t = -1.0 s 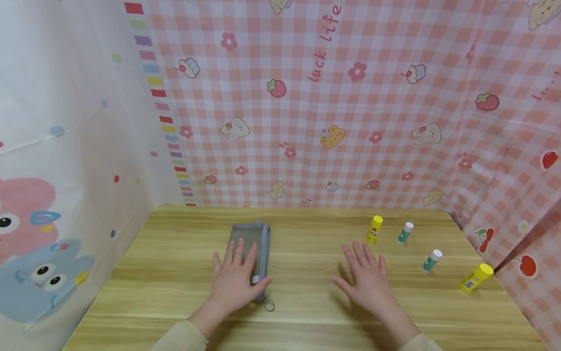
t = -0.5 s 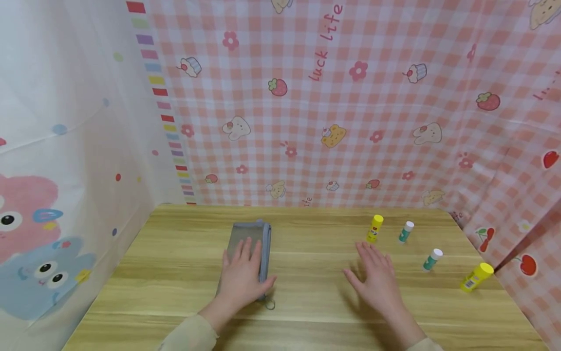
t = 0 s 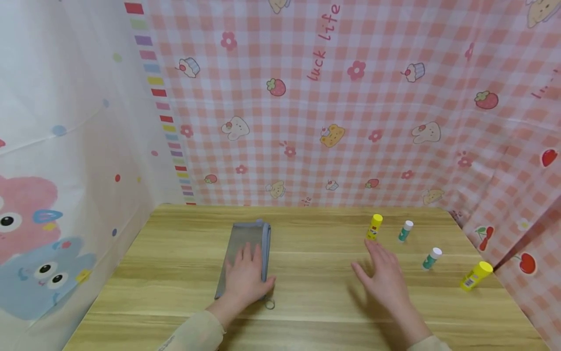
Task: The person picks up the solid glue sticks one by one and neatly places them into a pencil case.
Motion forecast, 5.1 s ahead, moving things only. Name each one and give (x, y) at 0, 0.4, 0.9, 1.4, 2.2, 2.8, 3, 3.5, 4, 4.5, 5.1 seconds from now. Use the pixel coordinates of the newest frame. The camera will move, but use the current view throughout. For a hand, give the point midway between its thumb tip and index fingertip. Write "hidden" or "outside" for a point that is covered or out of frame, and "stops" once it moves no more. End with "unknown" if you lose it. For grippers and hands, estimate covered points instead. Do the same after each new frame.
yellow glue stick: (374, 227) (374, 227) (374, 227) (374, 227) (374, 227) (374, 227) (374, 227) (374, 227) (373, 229) (360, 236) (341, 238)
right hand: (354, 248) (360, 245) (365, 240) (372, 232) (375, 226) (375, 225) (375, 224) (371, 221) (370, 224) (360, 228) (340, 231)

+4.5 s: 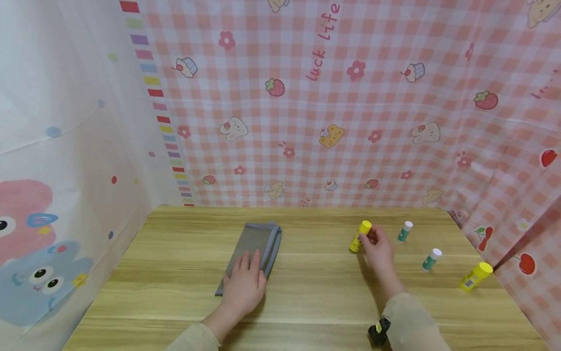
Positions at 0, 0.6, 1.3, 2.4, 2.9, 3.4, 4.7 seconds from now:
yellow glue stick: (360, 237) (340, 239) (313, 246) (283, 250) (278, 253) (276, 255) (274, 255)
right hand: (359, 228) (339, 232) (313, 237) (285, 240) (280, 242) (277, 244) (275, 246)

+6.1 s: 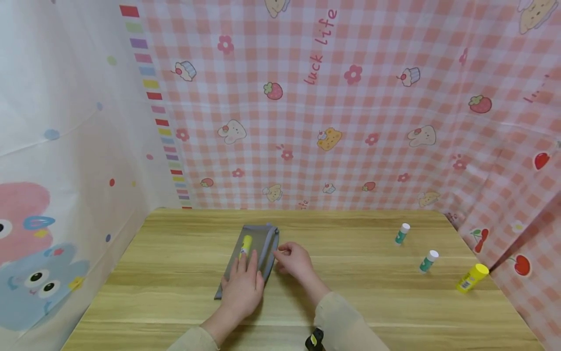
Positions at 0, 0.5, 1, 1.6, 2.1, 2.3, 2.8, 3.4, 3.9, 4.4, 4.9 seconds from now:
right hand: (275, 248) (282, 249) (293, 250) (317, 252) (341, 252) (352, 251) (375, 253) (397, 257) (423, 259) (452, 259) (480, 261)

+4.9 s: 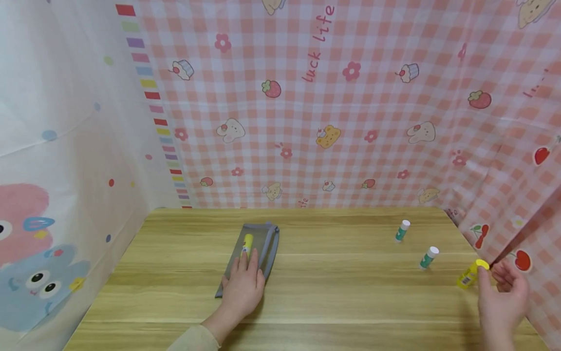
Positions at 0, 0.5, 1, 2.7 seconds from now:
right hand: (480, 258) (479, 259) (467, 259) (469, 259)

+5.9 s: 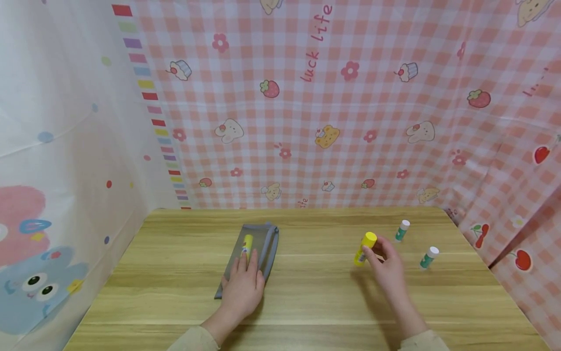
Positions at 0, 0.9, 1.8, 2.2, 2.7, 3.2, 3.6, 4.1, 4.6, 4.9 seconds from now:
yellow glue stick: (365, 249) (331, 258) (300, 257) (287, 257) (279, 256) (277, 255) (275, 254) (272, 255) (252, 251) (252, 251)
right hand: (361, 238) (329, 246) (299, 245) (289, 244) (280, 243) (279, 241) (276, 241) (273, 244) stops

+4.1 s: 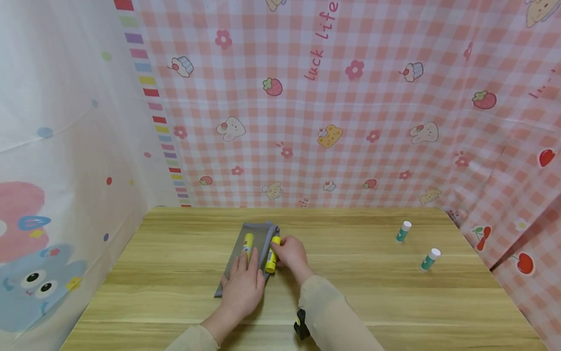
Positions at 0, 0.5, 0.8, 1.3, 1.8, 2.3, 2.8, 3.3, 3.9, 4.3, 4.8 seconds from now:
yellow glue stick: (273, 254) (253, 251) stops
right hand: (274, 243) (273, 244) (273, 244) (276, 247) (279, 247) (287, 247) (295, 247) (310, 246) (333, 249) (346, 251) (367, 250)

